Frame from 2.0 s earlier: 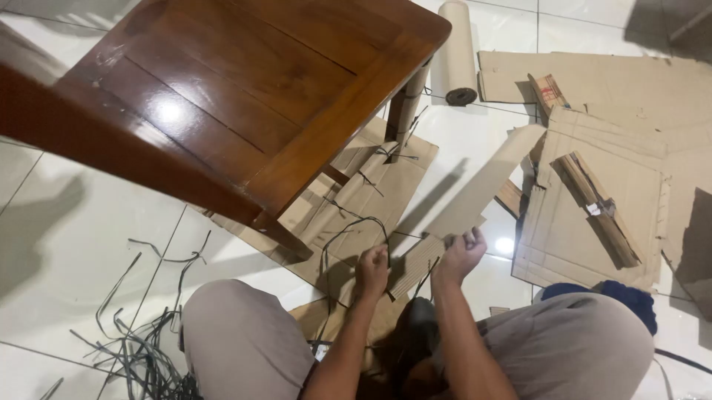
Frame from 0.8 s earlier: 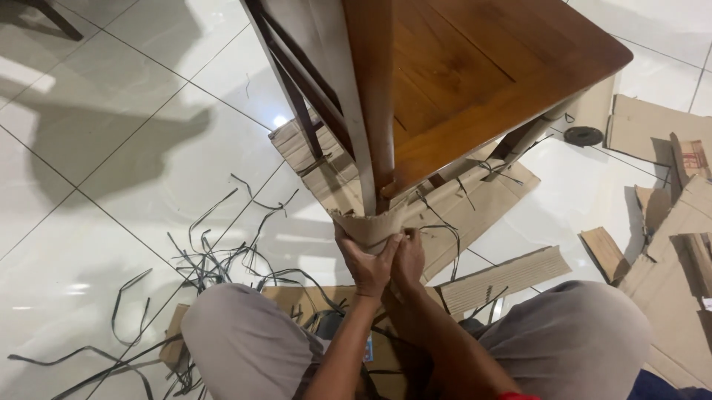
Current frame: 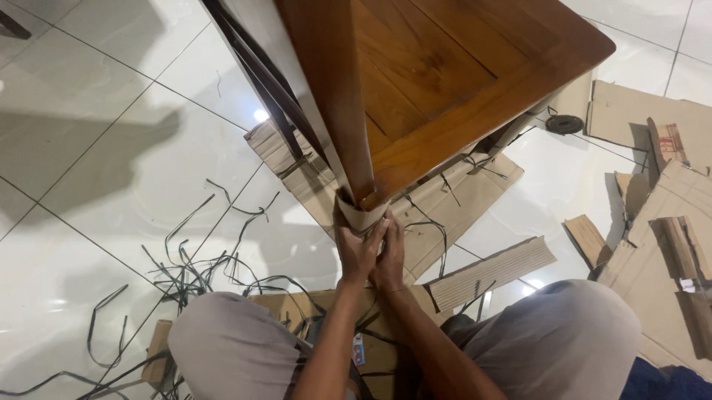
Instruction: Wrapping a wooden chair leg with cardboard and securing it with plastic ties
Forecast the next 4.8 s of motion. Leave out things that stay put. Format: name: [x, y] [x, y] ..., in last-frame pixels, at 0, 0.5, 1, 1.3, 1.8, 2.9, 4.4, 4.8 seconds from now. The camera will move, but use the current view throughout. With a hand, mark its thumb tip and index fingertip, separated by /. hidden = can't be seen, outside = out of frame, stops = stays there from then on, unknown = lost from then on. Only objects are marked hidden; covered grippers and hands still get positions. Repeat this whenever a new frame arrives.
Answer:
corrugated cardboard wrapping piece: [360, 218] [358, 214] [357, 214] [356, 212] [355, 215] [354, 211] [357, 200] [356, 200]
short black plastic tie: hidden hidden hidden hidden hidden hidden [358, 321] [373, 294]
left hand: [390, 220]/[345, 193] [387, 220]/[367, 193] [384, 220]/[364, 191] [384, 218]/[368, 193] [386, 220]/[371, 196] [377, 207]/[361, 187] [382, 209]/[362, 182] [383, 209]/[363, 182]
right hand: [366, 235]/[386, 208] [361, 235]/[369, 215] [362, 238]/[369, 216] [355, 234]/[368, 214] [351, 234]/[349, 218] [379, 258]/[391, 236] [356, 322]/[360, 327] [368, 308]/[374, 299]

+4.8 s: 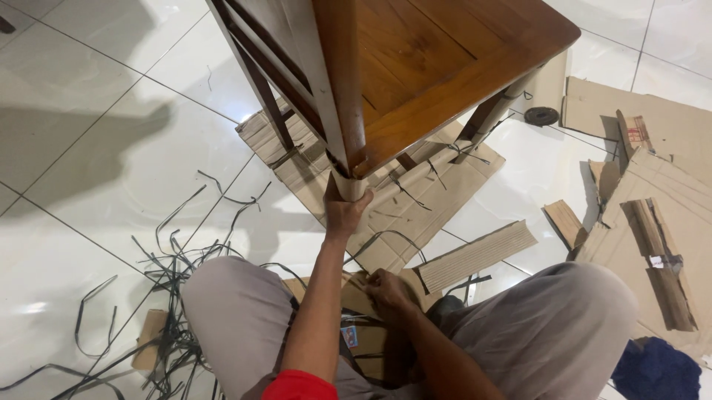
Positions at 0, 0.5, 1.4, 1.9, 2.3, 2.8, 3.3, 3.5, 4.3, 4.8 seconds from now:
corrugated cardboard wrapping piece: [349, 188] [348, 189] [349, 197] [346, 192] [342, 195] [333, 196] stops
short black plastic tie: [366, 281] [361, 269] [359, 265] [361, 264] [360, 263] [355, 261] [328, 277] [314, 286] [261, 270] [273, 261]
left hand: [376, 190]/[357, 165] [372, 190]/[352, 165] [385, 208]/[329, 169] [370, 206]/[328, 181] [373, 213]/[311, 186] [318, 212]/[293, 202] [298, 256]/[289, 256] [291, 268]/[284, 269] [249, 255]/[252, 260] [217, 259]/[217, 261]
right hand: [361, 294]/[367, 286] [366, 276]/[371, 276] [368, 266]/[369, 264] [368, 266]/[369, 265] [366, 266]/[369, 265] [356, 270]/[359, 269] [326, 278]/[330, 276] [317, 284]/[322, 280] [268, 266]/[264, 261] [272, 268]/[272, 277]

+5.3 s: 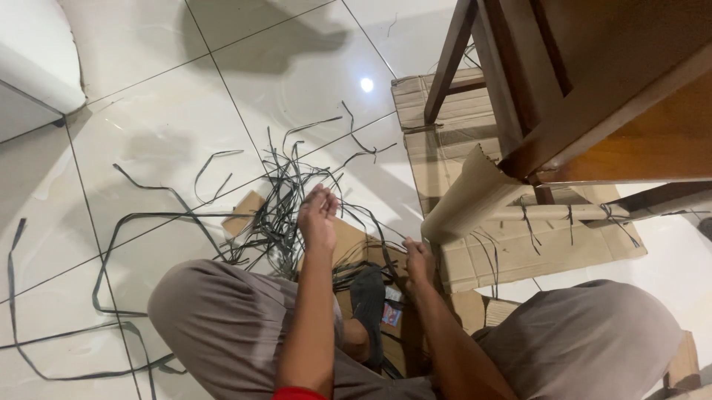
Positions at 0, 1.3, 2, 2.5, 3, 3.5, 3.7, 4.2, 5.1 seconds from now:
corrugated cardboard wrapping piece: [468, 198] [468, 198] [468, 198] [468, 198] [468, 198] [496, 191] [497, 190] [496, 191] [499, 186]
thin black plastic tie: [368, 152] [368, 152] [341, 155] [390, 222] [428, 222] [463, 251] [467, 253] [535, 215] hidden
left hand: [322, 191]/[320, 185] [328, 196]/[328, 193] [319, 180]/[321, 176] [394, 232]/[390, 228] [434, 225]/[424, 204] [522, 208]/[503, 162] [527, 201]/[511, 165] [518, 201]/[507, 176] [497, 204]/[527, 178]
right hand: [406, 240]/[405, 246] [351, 291]/[356, 279] [367, 274]/[369, 271] [406, 216]/[400, 217] [436, 230]/[435, 236] [474, 244]/[469, 247] [483, 247]/[475, 249] [552, 211]/[548, 210] [491, 182]/[506, 184]

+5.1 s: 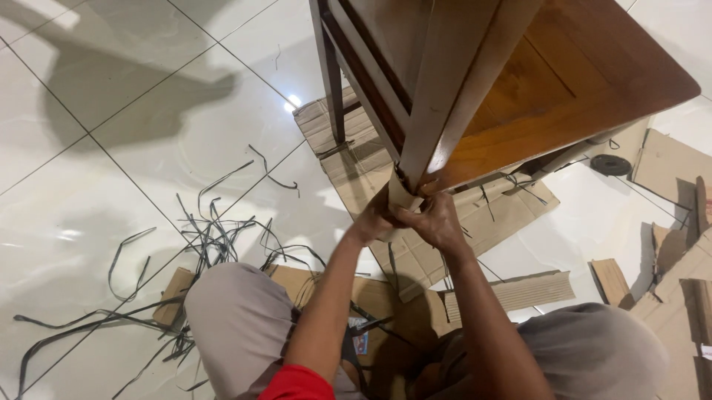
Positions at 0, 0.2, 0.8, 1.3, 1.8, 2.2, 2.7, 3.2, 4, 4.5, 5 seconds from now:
thin black plastic tie: hidden hidden hidden hidden hidden [338, 215] [338, 212] [401, 206] [414, 215] stops
left hand: [405, 213]/[420, 183] [379, 191]/[396, 171] [383, 176]/[386, 169] [392, 171]/[402, 178] [375, 166]/[379, 163] [385, 200]/[385, 196] [390, 198]/[392, 195] [399, 213]/[396, 217] [414, 209]/[402, 224] [411, 210]/[402, 222] [413, 214]/[408, 220]
right hand: [382, 204]/[397, 201] [389, 203]/[403, 201] [390, 202]/[405, 212] [393, 213]/[404, 192] [388, 216]/[400, 189] [387, 211]/[401, 185] [400, 213]/[419, 188] [406, 204]/[434, 196] [425, 206]/[421, 210] [426, 217]/[421, 220] [418, 227]/[419, 227]

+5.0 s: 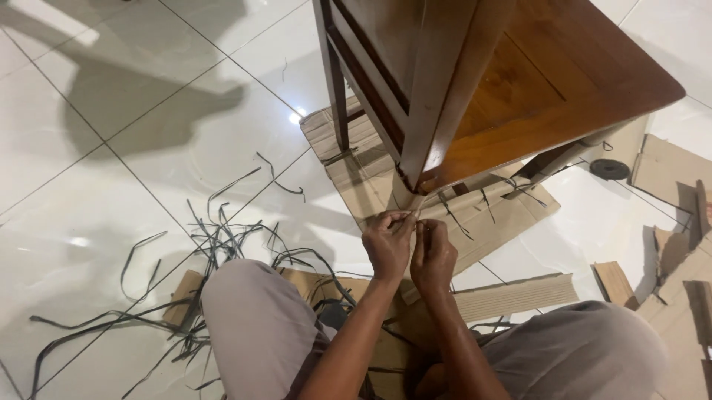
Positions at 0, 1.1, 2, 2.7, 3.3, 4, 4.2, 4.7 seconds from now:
thin black plastic tie: [417, 219] [417, 223] [403, 218] [404, 210] [405, 209] [406, 210] [404, 208] [411, 209]
left hand: [416, 214]/[411, 219] [410, 229]/[414, 224] [392, 214]/[399, 215] [404, 210]/[405, 212] [409, 211]/[405, 209] [398, 213]/[401, 215] [383, 203]/[387, 206] [386, 201]/[389, 205]
right hand: [420, 226]/[421, 226] [435, 217]/[424, 224] [412, 222]/[413, 220] [412, 222]/[412, 223] [413, 219]/[411, 219] [415, 221]/[415, 217] [426, 212]/[426, 213] [431, 212]/[434, 218]

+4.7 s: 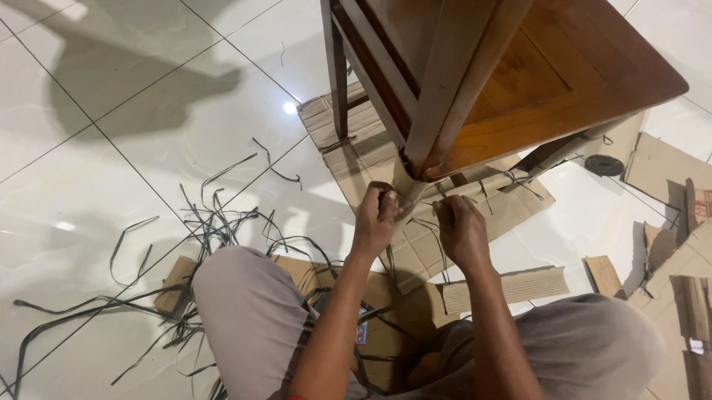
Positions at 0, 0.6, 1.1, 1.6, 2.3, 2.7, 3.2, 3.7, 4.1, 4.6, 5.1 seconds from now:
left hand: [391, 193]/[394, 197] [391, 198]/[394, 209] [400, 195]/[409, 208] [390, 180]/[394, 190] [391, 196]/[400, 207] [403, 200]/[411, 207] [410, 198]/[415, 198] stops
right hand: [436, 205]/[438, 212] [448, 184]/[445, 189] [444, 179]/[444, 187] [447, 172]/[445, 181] [412, 207]/[414, 203] [414, 205]/[412, 202] [419, 202]/[418, 204] [420, 203]/[420, 205] [424, 201]/[430, 205] [419, 204]/[419, 199] [415, 206]/[414, 203]

